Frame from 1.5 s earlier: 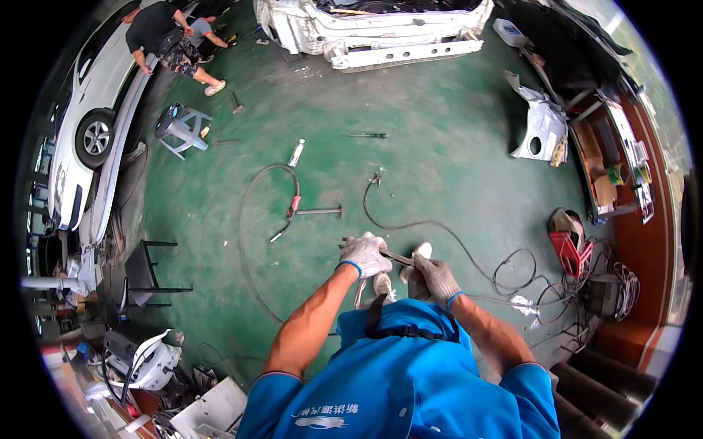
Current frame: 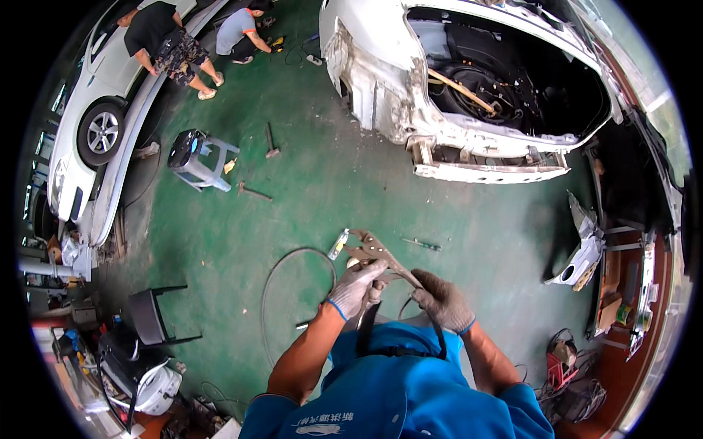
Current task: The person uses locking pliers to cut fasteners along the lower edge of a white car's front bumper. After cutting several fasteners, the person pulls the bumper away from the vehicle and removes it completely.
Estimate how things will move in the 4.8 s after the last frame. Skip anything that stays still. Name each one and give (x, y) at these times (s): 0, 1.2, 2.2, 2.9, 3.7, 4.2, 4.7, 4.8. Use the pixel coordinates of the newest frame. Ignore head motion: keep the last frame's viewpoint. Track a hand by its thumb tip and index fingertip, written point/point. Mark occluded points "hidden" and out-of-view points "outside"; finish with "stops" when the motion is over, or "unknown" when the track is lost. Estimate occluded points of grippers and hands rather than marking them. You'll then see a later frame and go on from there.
metal locking pliers: (379, 258) (322, 158) (347, 167) (381, 185) (369, 174) stops
left hand: (382, 261)/(383, 266) (330, 156)/(332, 161) (351, 170)/(352, 176) (387, 166)/(386, 164) (375, 143)/(379, 143) (359, 129)/(365, 130) (362, 115)/(372, 114) (362, 114)/(373, 113)
right hand: (415, 291)/(414, 273) (341, 166)/(343, 173) (347, 172)/(356, 174) (380, 184)/(386, 187) (374, 155)/(377, 151) (372, 139)/(373, 137) (372, 131)/(372, 130) (373, 130)/(372, 128)

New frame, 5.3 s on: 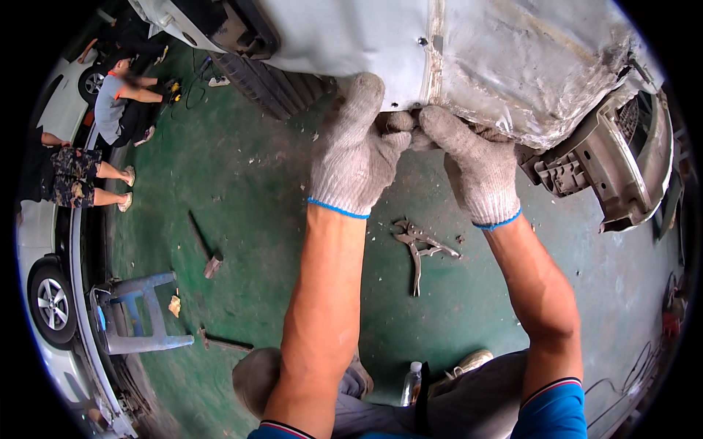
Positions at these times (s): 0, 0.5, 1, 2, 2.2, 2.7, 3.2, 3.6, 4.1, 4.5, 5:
left hand: (362, 75)/(373, 71) (340, 87)/(394, 73) (348, 92)/(376, 71) (353, 95)/(374, 78) (348, 95)/(375, 73) (362, 84)/(374, 83) (359, 85)/(376, 83) (353, 87)/(370, 67) (348, 84)/(371, 63) (350, 82)/(367, 66) (335, 85)/(367, 69)
right hand: (427, 120)/(422, 103) (419, 111)/(414, 100) (416, 119)/(410, 108) (411, 111)/(404, 106) (412, 124)/(404, 109) (430, 146)/(422, 119) (426, 137)/(419, 113) (424, 133)/(419, 112) (429, 122)/(416, 110) (438, 142)/(430, 118) (428, 167)/(423, 150)

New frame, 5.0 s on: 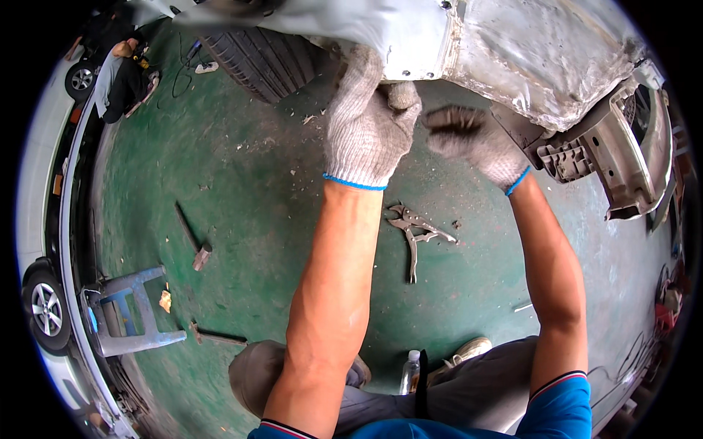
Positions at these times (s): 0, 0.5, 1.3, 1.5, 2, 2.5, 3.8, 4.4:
metal locking pliers: (414, 228) (416, 227) (427, 152) (436, 149) (414, 132) (401, 130) (404, 124) (396, 128)
left hand: (339, 52)/(373, 39) (342, 50)/(361, 32) (347, 53)/(377, 46) (327, 56)/(368, 41) (348, 55)/(365, 40) (345, 54)/(364, 46) (326, 58)/(342, 49) (318, 57)/(336, 40)
right hand: (431, 145)/(424, 128) (440, 234)/(441, 223) (440, 188)/(434, 171) (439, 184)/(429, 163) (440, 168)/(412, 147) (392, 188)/(396, 135) (409, 131)/(396, 127) (398, 135)/(381, 139)

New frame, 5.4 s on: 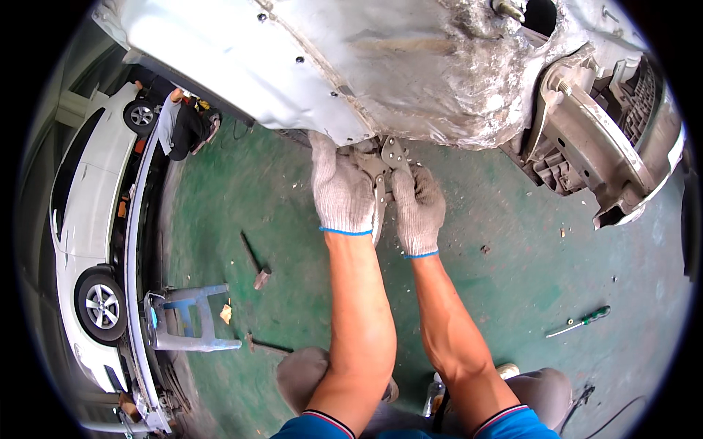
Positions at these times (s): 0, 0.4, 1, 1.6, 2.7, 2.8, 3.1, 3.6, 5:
left hand: (308, 132)/(335, 107) (306, 138)/(337, 117) (300, 137)/(334, 118) (311, 139)/(355, 124) (401, 168)/(399, 162) (402, 167)/(399, 160) (398, 152)/(402, 165) (402, 155)/(395, 156) (313, 132)/(348, 112)
right hand: (393, 174)/(397, 180) (397, 170)/(392, 174) (401, 171)/(390, 164) (394, 175)/(392, 169) (392, 198)/(401, 163) (386, 210)/(401, 165) (366, 264)/(404, 176) (358, 262)/(399, 177) (377, 210)/(399, 181)

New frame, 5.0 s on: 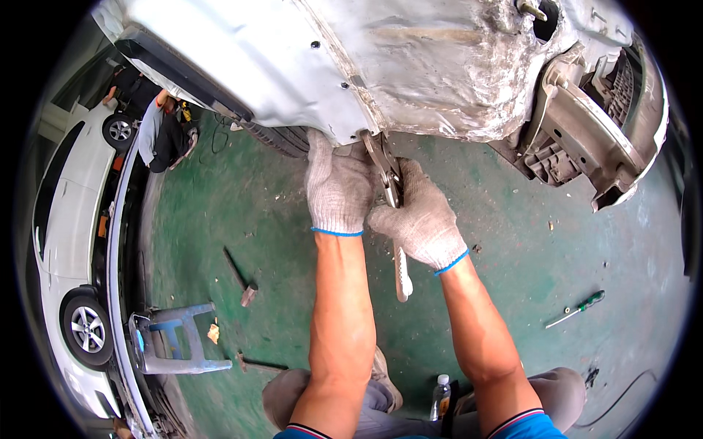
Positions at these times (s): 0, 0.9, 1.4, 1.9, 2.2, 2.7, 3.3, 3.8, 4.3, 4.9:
metal locking pliers: (388, 173) (381, 174) (378, 167) (378, 166) (377, 163) (377, 159) (383, 158) (384, 170) (374, 178) (375, 180)
left hand: (307, 132)/(341, 113) (308, 130)/(338, 106) (300, 130)/(339, 111) (297, 133)/(337, 112) (359, 160)/(365, 132) (421, 229)/(416, 206) (426, 228)/(419, 200) (418, 224)/(411, 173) (410, 216)/(411, 186) (412, 220)/(407, 174)
right hand: (377, 211)/(395, 182) (372, 200)/(393, 180) (367, 197)/(391, 176) (370, 194)/(390, 170) (371, 187)/(388, 163) (373, 182)/(385, 145) (377, 183)/(386, 144) (454, 166)/(439, 171) (419, 179)/(393, 171) (421, 178)/(394, 169)

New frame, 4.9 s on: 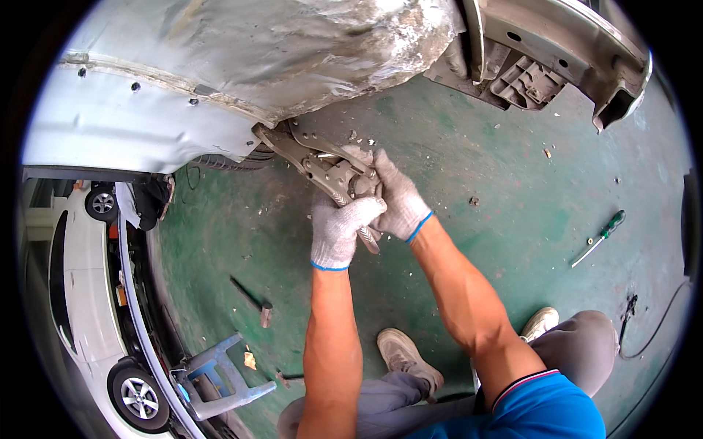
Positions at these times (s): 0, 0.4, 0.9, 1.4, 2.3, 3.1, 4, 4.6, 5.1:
metal locking pliers: (325, 172) (319, 176) (323, 177) (336, 176) (329, 181) (320, 185) (338, 177) (350, 161) (354, 155)
left hand: (375, 205)/(356, 154) (375, 198)/(359, 163) (373, 202)/(355, 154) (375, 201)/(352, 155) (374, 201)/(349, 158) (366, 205)/(345, 162) (372, 193)/(356, 159) (380, 186)/(362, 151) (383, 183)/(365, 150)
right hand: (378, 150)/(347, 151) (366, 156)/(341, 161) (388, 160)/(347, 159) (383, 163)/(351, 161) (380, 160)/(354, 158) (377, 160)/(351, 173) (363, 192)/(365, 178) (379, 187)/(375, 180) (374, 189)/(374, 171)

